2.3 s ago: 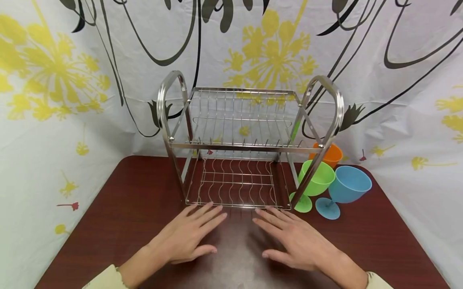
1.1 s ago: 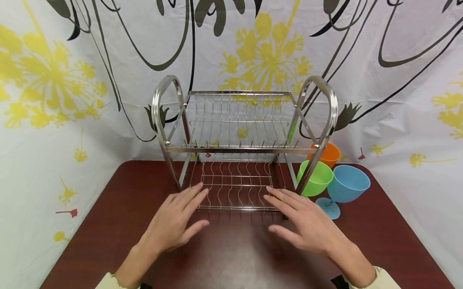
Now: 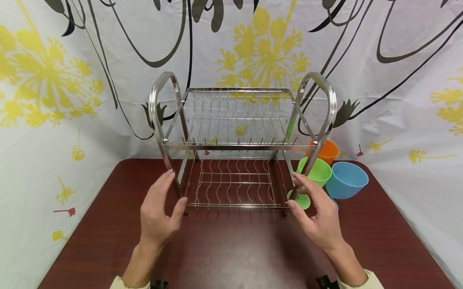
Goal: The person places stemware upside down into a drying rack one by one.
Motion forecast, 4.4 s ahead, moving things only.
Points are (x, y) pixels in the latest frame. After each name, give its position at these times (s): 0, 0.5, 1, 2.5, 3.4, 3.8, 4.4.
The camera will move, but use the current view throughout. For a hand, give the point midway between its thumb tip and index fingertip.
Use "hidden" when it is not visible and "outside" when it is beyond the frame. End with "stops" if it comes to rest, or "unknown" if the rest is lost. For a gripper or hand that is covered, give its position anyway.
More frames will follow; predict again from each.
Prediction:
left hand: (183, 186) (170, 177) (170, 172) (177, 165) stops
right hand: (297, 188) (312, 183) (323, 177) (365, 177) (374, 182) (369, 183) (360, 181)

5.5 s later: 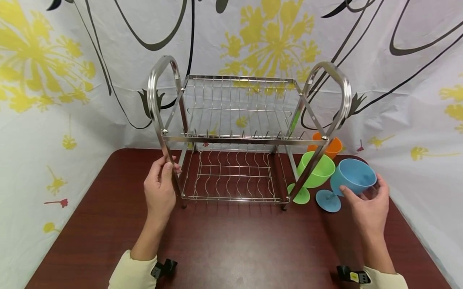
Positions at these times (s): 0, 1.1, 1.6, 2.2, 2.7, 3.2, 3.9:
blue plastic goblet: (347, 182) (347, 188) (338, 192) (318, 195) (300, 193) (282, 190) (267, 188)
right hand: (364, 179) (365, 188) (356, 193) (335, 194) (316, 192) (297, 188) (280, 183)

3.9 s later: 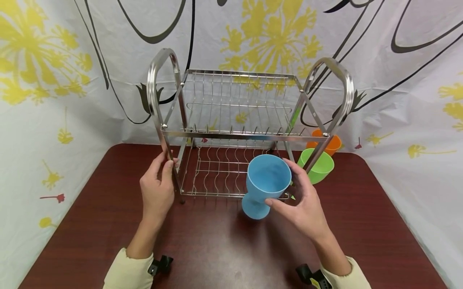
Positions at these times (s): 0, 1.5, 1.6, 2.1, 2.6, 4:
blue plastic goblet: (265, 185) (252, 182) (252, 182) (249, 179) (245, 177) (231, 184)
left hand: (175, 155) (170, 160) (169, 161) (176, 166) (196, 169) (216, 177)
right hand: (279, 180) (265, 178) (265, 178) (261, 178) (254, 180) (245, 193)

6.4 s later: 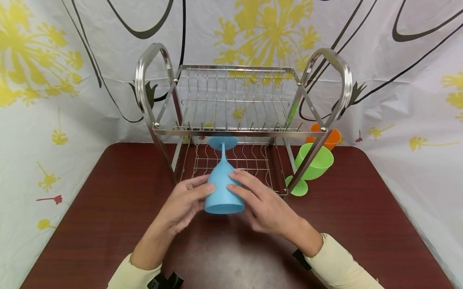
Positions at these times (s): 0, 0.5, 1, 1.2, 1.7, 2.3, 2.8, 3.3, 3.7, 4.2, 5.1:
blue plastic goblet: (224, 181) (225, 180) (226, 182) (227, 183) (229, 181) (231, 181) (234, 181) (236, 179) (236, 180) (237, 179) (251, 172)
left hand: (219, 182) (220, 183) (224, 184) (224, 185) (225, 184) (229, 185) (232, 188) (232, 189) (228, 188) (221, 185) (183, 171)
right hand: (242, 193) (243, 191) (242, 189) (240, 189) (240, 183) (239, 182) (243, 184) (243, 187) (242, 189) (243, 188) (258, 183)

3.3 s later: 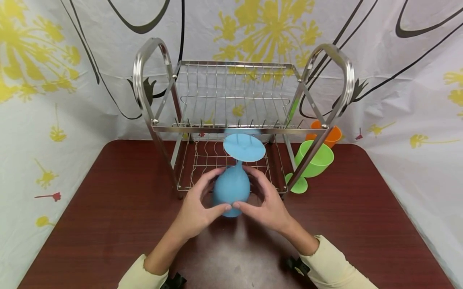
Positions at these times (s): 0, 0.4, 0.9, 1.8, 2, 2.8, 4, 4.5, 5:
blue plastic goblet: (235, 177) (235, 178) (236, 177) (250, 170) (258, 163) (275, 145) (297, 93) (294, 71) (282, 63)
left hand: (232, 187) (227, 186) (219, 183) (182, 168) (176, 166) (164, 159) (169, 149) stops
right hand: (242, 185) (241, 187) (242, 186) (257, 181) (266, 176) (285, 160) (306, 101) (302, 78) (287, 63)

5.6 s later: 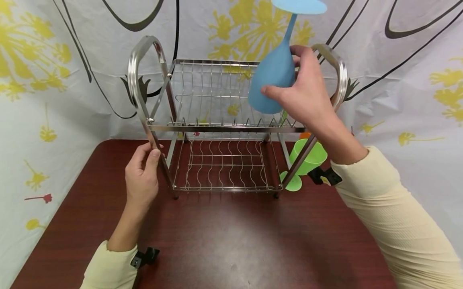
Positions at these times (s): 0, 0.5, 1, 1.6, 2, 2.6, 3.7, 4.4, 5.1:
blue plastic goblet: (277, 66) (275, 71) (273, 78) (276, 78) stops
right hand: (281, 67) (279, 72) (277, 79) (280, 79) (281, 78) (284, 70) (307, 92) (314, 111) (330, 120)

